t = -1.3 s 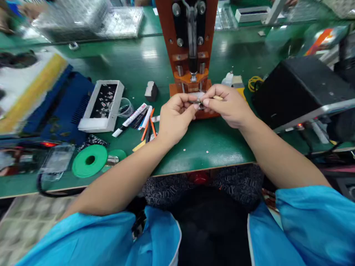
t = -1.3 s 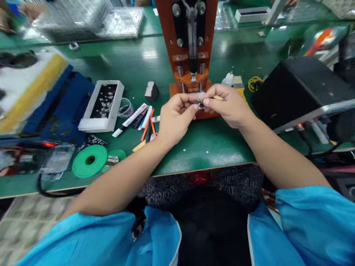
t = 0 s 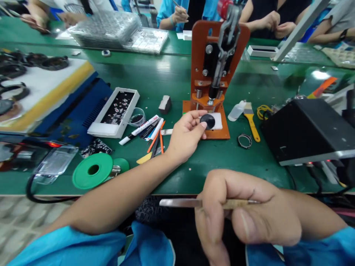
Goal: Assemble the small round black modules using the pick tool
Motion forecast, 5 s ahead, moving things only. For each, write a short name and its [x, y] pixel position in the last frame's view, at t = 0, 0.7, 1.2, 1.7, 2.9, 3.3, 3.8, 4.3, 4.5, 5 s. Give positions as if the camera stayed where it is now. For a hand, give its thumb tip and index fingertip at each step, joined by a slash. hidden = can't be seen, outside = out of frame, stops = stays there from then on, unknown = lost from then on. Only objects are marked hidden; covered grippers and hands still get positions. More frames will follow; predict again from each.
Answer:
small round black module: [207, 121] [207, 121] [207, 123] [208, 123] [210, 122] [209, 126] [207, 127] stops
metal pick tool with tan handle: [210, 203] [247, 113] [226, 122] [227, 122] [227, 122] [227, 122] [225, 123] [222, 124] stops
left hand: [208, 125]/[205, 114] [205, 122]/[204, 115] [205, 123]/[204, 120] [206, 124]/[207, 120] [209, 121]/[209, 121] [208, 128]/[209, 126] [206, 130]/[207, 129] [204, 131]/[205, 134] [206, 134]/[206, 136] [207, 131]/[209, 133]

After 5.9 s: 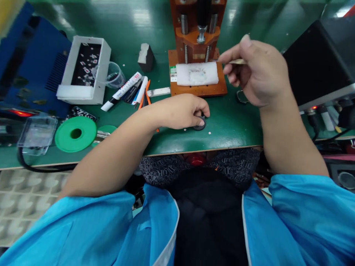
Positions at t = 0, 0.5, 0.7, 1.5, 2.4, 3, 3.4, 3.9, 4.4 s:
metal pick tool with tan handle: [235, 62] [225, 127] [218, 131] [217, 130] stops
left hand: [200, 129]/[207, 121] [197, 129]/[201, 120] stops
right hand: [237, 26]/[220, 63] [224, 131]/[214, 128] [222, 132]/[207, 135] [215, 130]/[206, 135] stops

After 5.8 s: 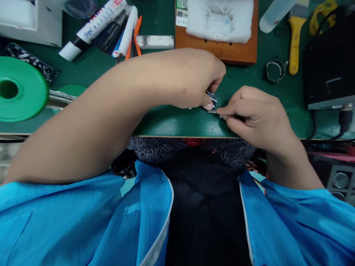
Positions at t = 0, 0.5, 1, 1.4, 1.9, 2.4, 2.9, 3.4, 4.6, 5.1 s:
small round black module: [211, 100] [211, 101] [211, 102] [210, 101] [210, 100] [212, 101] [212, 101] [210, 100] [209, 101] [199, 101]
metal pick tool with tan handle: [227, 115] [229, 113] [230, 114] [225, 114] [226, 114] [228, 114] [227, 113] [223, 114] [245, 109] [253, 98]
left hand: [204, 104]/[206, 94] [203, 103]/[207, 94] [207, 105]/[210, 96] [206, 104]/[206, 94] [226, 109]/[222, 98] [204, 102]/[206, 94] [203, 104]/[207, 96] [200, 107]/[203, 95] [200, 107]/[204, 95] [196, 104]/[202, 96]
right hand: [225, 112]/[211, 118] [228, 112]/[213, 118] [228, 111]/[212, 118] [226, 111]/[213, 118] [227, 112]/[213, 119] [227, 110]/[211, 117] [225, 112]/[211, 118] [225, 112]/[210, 118] [239, 106]/[231, 113] [249, 98]/[236, 97]

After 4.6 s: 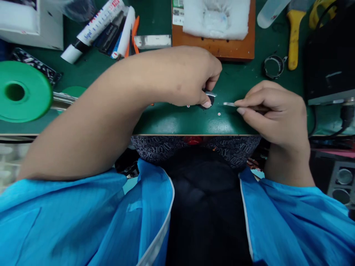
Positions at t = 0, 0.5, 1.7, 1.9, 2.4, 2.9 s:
small round black module: [209, 99] [199, 99] [199, 105] stops
metal pick tool with tan handle: [244, 106] [252, 95] [227, 122] [227, 122] [224, 124] [224, 121]
left hand: [200, 105]/[203, 93] [196, 103]/[201, 95] [203, 114]/[202, 108] stops
right hand: [238, 104]/[230, 111] [248, 95]/[235, 95] [219, 120]/[212, 122] [220, 118]/[212, 124] [218, 117]/[210, 125] [216, 116]/[210, 123]

